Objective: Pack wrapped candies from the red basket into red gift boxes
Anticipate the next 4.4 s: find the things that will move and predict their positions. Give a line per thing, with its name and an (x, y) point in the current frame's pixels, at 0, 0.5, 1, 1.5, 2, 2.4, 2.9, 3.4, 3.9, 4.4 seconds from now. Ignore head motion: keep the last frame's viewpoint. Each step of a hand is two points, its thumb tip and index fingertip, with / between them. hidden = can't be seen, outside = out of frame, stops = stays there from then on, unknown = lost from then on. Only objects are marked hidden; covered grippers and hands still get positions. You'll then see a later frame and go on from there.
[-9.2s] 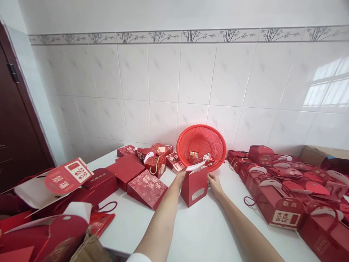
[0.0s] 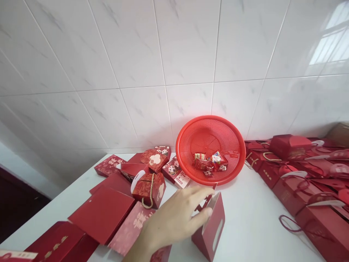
red gift box with oval window: (210, 226) (214, 231) (209, 224) (208, 223) (207, 219) (209, 216) (210, 216) (208, 212) stops
left hand: (210, 209)/(218, 198) (207, 199)/(219, 199) (203, 193)/(212, 195) (206, 192)/(211, 196) (205, 197)/(209, 204) (204, 194)/(207, 204) (200, 193)/(205, 191) (196, 187)/(203, 190) (198, 189)/(204, 191) (201, 187)/(204, 189)

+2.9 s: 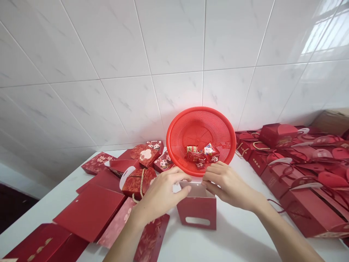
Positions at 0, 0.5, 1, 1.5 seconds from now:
right hand: (204, 179)/(208, 189) (203, 179)/(206, 186) (205, 180)/(206, 189) (200, 186)/(196, 188)

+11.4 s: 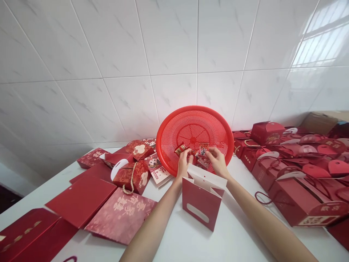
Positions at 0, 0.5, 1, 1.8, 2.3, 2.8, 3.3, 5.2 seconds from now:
red patterned wrapped candy: (204, 151) (210, 143) (209, 144) (209, 143) (211, 142) (206, 146) (204, 148) (214, 144)
red and white wrapped candy: hidden hidden hidden (188, 150) (190, 152) (192, 146) (194, 148) (205, 143)
left hand: (190, 155)/(191, 149) (201, 169)/(198, 157) (188, 152)/(188, 154) (184, 151)/(183, 147) (188, 153)/(184, 147) (186, 145)/(183, 142) (187, 148)/(183, 143) (200, 169)/(199, 160)
right hand: (203, 151)/(204, 152) (212, 144)/(214, 146) (209, 149)/(211, 146) (209, 144)/(212, 145) (210, 143)/(211, 146) (205, 146)/(206, 150) (204, 149)/(204, 151) (212, 145)/(215, 146)

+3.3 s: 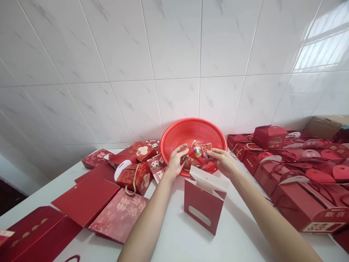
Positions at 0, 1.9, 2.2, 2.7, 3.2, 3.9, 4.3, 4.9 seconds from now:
red patterned wrapped candy: (206, 150) (216, 147) (215, 149) (212, 152) (206, 156) (207, 152) (207, 151) (203, 155)
red and white wrapped candy: (196, 150) (207, 146) (206, 148) (204, 152) (200, 157) (200, 154) stops
left hand: (189, 150)/(186, 145) (202, 172)/(201, 163) (201, 173)/(201, 165) (188, 155)/(191, 154) (185, 155)/(181, 146) (185, 153)/(180, 146) (187, 153)/(184, 146) (190, 155)/(191, 154)
right hand: (206, 151)/(206, 153) (214, 147)/(217, 149) (213, 149)/(215, 151) (211, 151)/(213, 155) (205, 156)/(205, 156) (206, 152)/(207, 153) (206, 150)/(206, 153) (205, 159)/(205, 160)

